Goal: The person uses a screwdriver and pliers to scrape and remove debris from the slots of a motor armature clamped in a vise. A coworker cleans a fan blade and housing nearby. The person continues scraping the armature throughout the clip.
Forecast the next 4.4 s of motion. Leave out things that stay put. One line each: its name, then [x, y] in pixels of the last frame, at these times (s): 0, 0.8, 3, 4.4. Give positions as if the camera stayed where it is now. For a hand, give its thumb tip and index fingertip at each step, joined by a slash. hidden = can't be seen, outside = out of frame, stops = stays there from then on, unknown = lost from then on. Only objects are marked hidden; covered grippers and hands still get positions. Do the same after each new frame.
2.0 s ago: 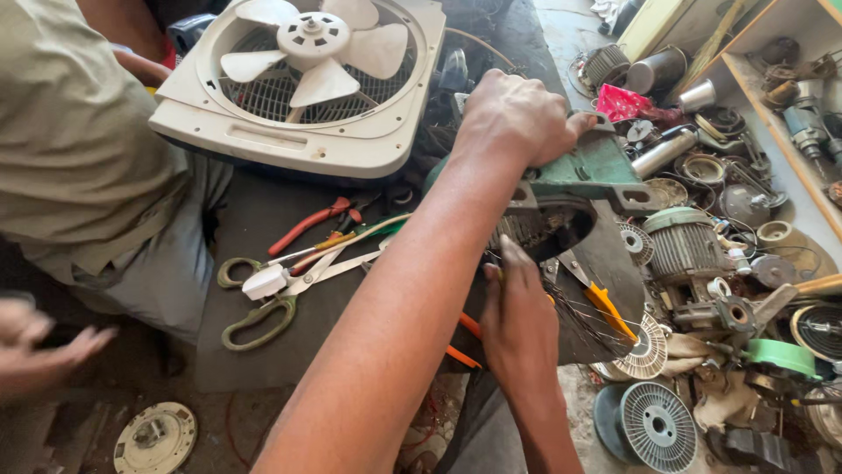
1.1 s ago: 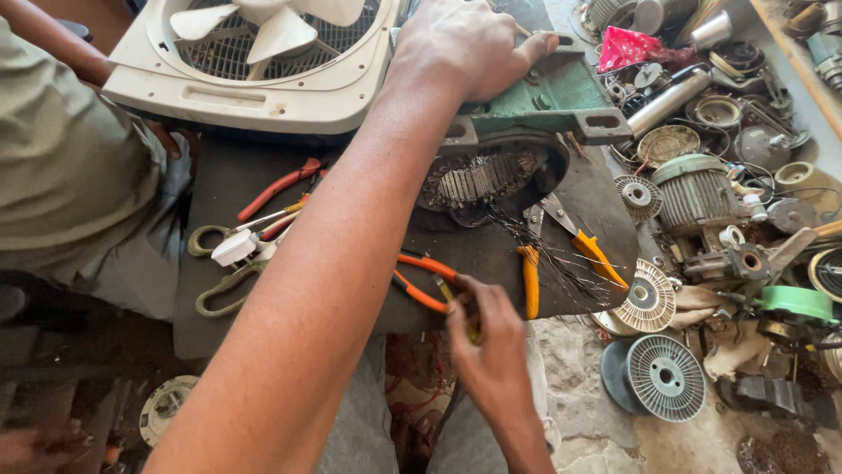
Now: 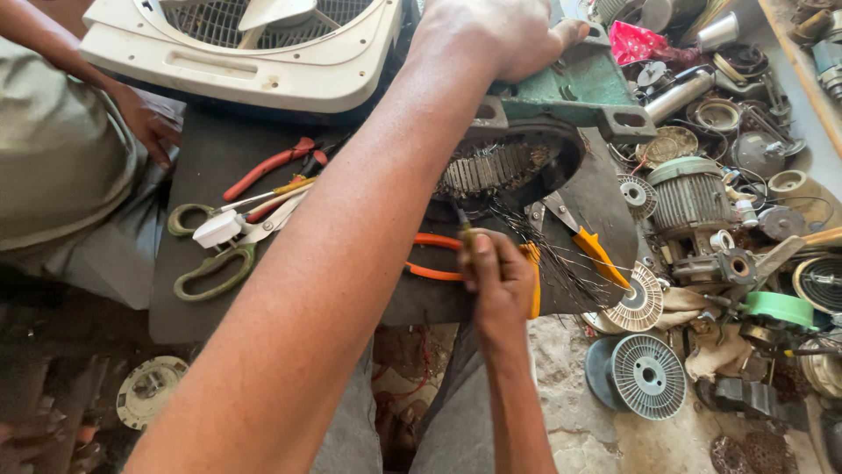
yellow-handled screwdriver: [467, 237] [490, 214] outside outside
left hand: [583, 24]/[548, 9] [584, 35]/[524, 42] outside/[637, 405] outside
right hand: [466, 234]/[455, 230] [491, 219]/[486, 220] outside outside

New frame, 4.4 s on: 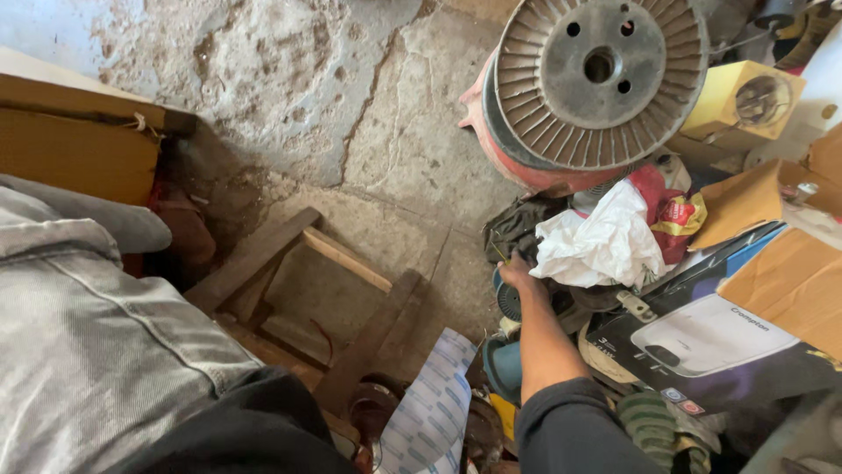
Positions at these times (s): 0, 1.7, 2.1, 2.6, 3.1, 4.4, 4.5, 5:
yellow-handled screwdriver: [501, 253] outside hidden outside outside outside outside outside
dark olive rag: [517, 229] outside hidden hidden hidden hidden hidden hidden
left hand: [315, 107]/[267, 93] outside outside outside outside unknown
right hand: [488, 255]/[514, 231] outside unknown

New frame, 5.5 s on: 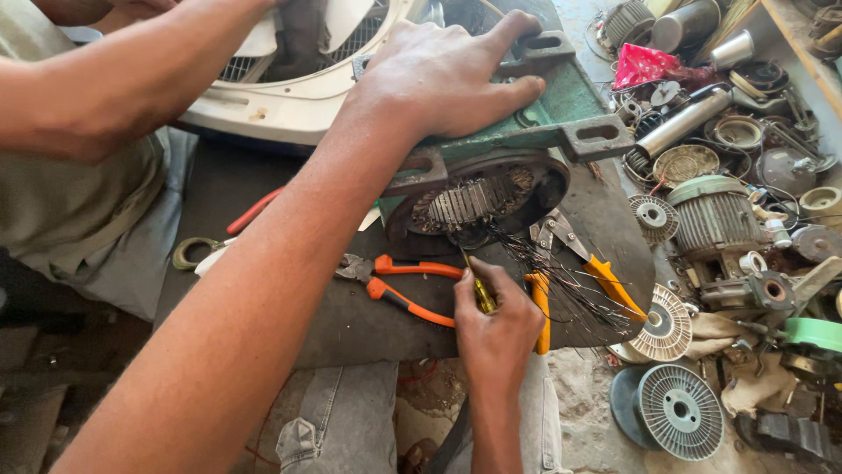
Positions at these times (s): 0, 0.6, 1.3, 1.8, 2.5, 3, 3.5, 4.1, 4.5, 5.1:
yellow-handled screwdriver: [480, 287] [471, 282] [477, 285] [481, 290] [477, 288] [479, 275] [456, 278] [461, 278] [513, 290] [465, 280]
green motor housing: [500, 142] [493, 140] [483, 144] [488, 148] [495, 144] [496, 146] [502, 142] [492, 154] stops
left hand: [534, 90]/[525, 19] [532, 84]/[517, 17] [512, 89]/[499, 13] [522, 88]/[509, 12] [539, 92]/[527, 22] [541, 94]/[528, 24] [550, 93]/[535, 35] [539, 100]/[528, 42] stops
right hand: [469, 272]/[477, 256] [460, 266]/[467, 249] [465, 272]/[472, 259] [469, 274]/[476, 260] [467, 271]/[473, 255] [468, 262]/[470, 253] [450, 270]/[459, 252] [454, 268]/[462, 251] [495, 264]/[492, 257] [463, 260]/[467, 258]

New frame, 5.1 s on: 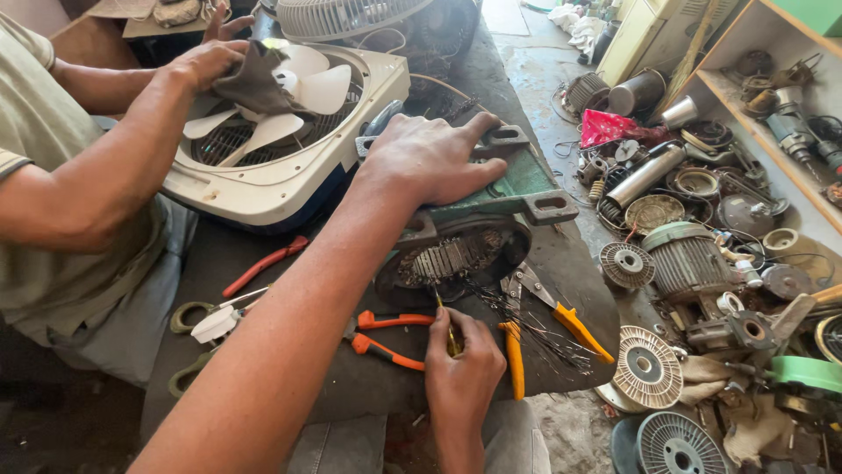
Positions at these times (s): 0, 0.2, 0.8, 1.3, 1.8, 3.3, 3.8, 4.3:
yellow-handled screwdriver: [449, 332] [458, 320] [443, 307] [488, 334] hidden [584, 326] [469, 345] [450, 341]
green motor housing: [467, 211] [471, 209] [470, 207] [460, 207] [471, 208] [485, 206] [469, 207] [479, 208]
right hand: [445, 312]/[449, 310] [452, 306]/[454, 308] [458, 301]/[449, 310] [468, 305]/[463, 316] [492, 328]/[492, 281] [550, 317]/[558, 315] [448, 339]/[458, 316] [444, 339]/[452, 327]

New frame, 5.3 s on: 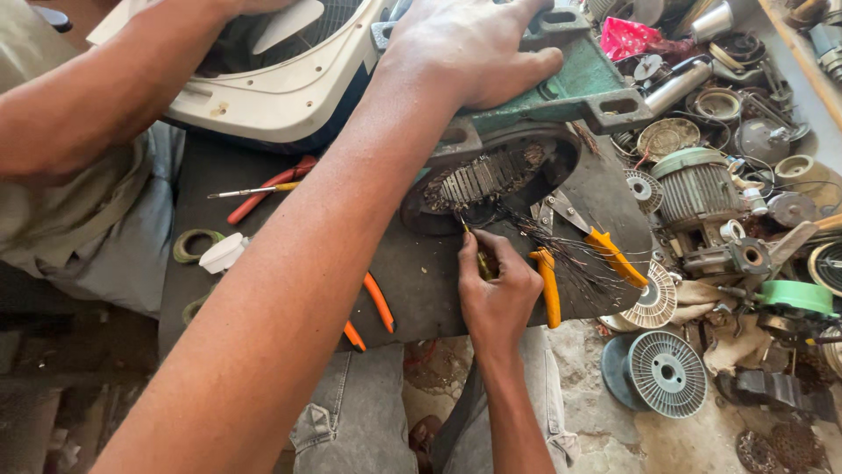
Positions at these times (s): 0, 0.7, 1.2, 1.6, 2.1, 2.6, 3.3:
yellow-handled screwdriver: [479, 257] [479, 260] [475, 258] [464, 247] [457, 250] [514, 271] [592, 261]
right hand: [469, 238]/[476, 231] [468, 242]/[476, 233] [463, 242]/[470, 235] [455, 225]/[461, 226] [454, 234]/[465, 226] [499, 231]/[508, 229] [573, 234]/[579, 232]

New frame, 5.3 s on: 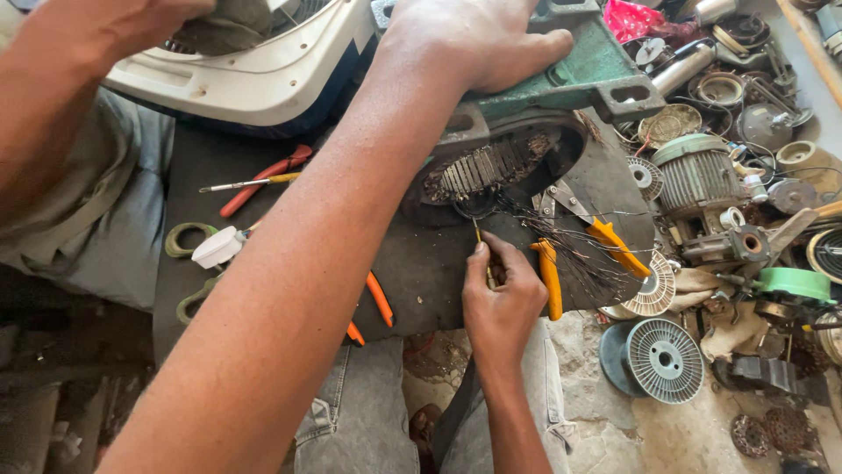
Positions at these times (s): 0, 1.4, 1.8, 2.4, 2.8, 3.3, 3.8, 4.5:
yellow-handled screwdriver: [484, 258] [470, 247] [527, 264] [503, 251] [502, 276] [602, 225] [535, 256] [496, 249]
green motor housing: hidden [512, 106] [504, 107] [505, 104] [504, 103] [493, 105] stops
right hand: [482, 247]/[488, 233] [469, 233]/[473, 224] [500, 232]/[502, 232] [475, 240]/[493, 233] [479, 263]/[495, 231] [577, 204]/[593, 201] [522, 235]/[537, 226] [495, 245]/[499, 203]

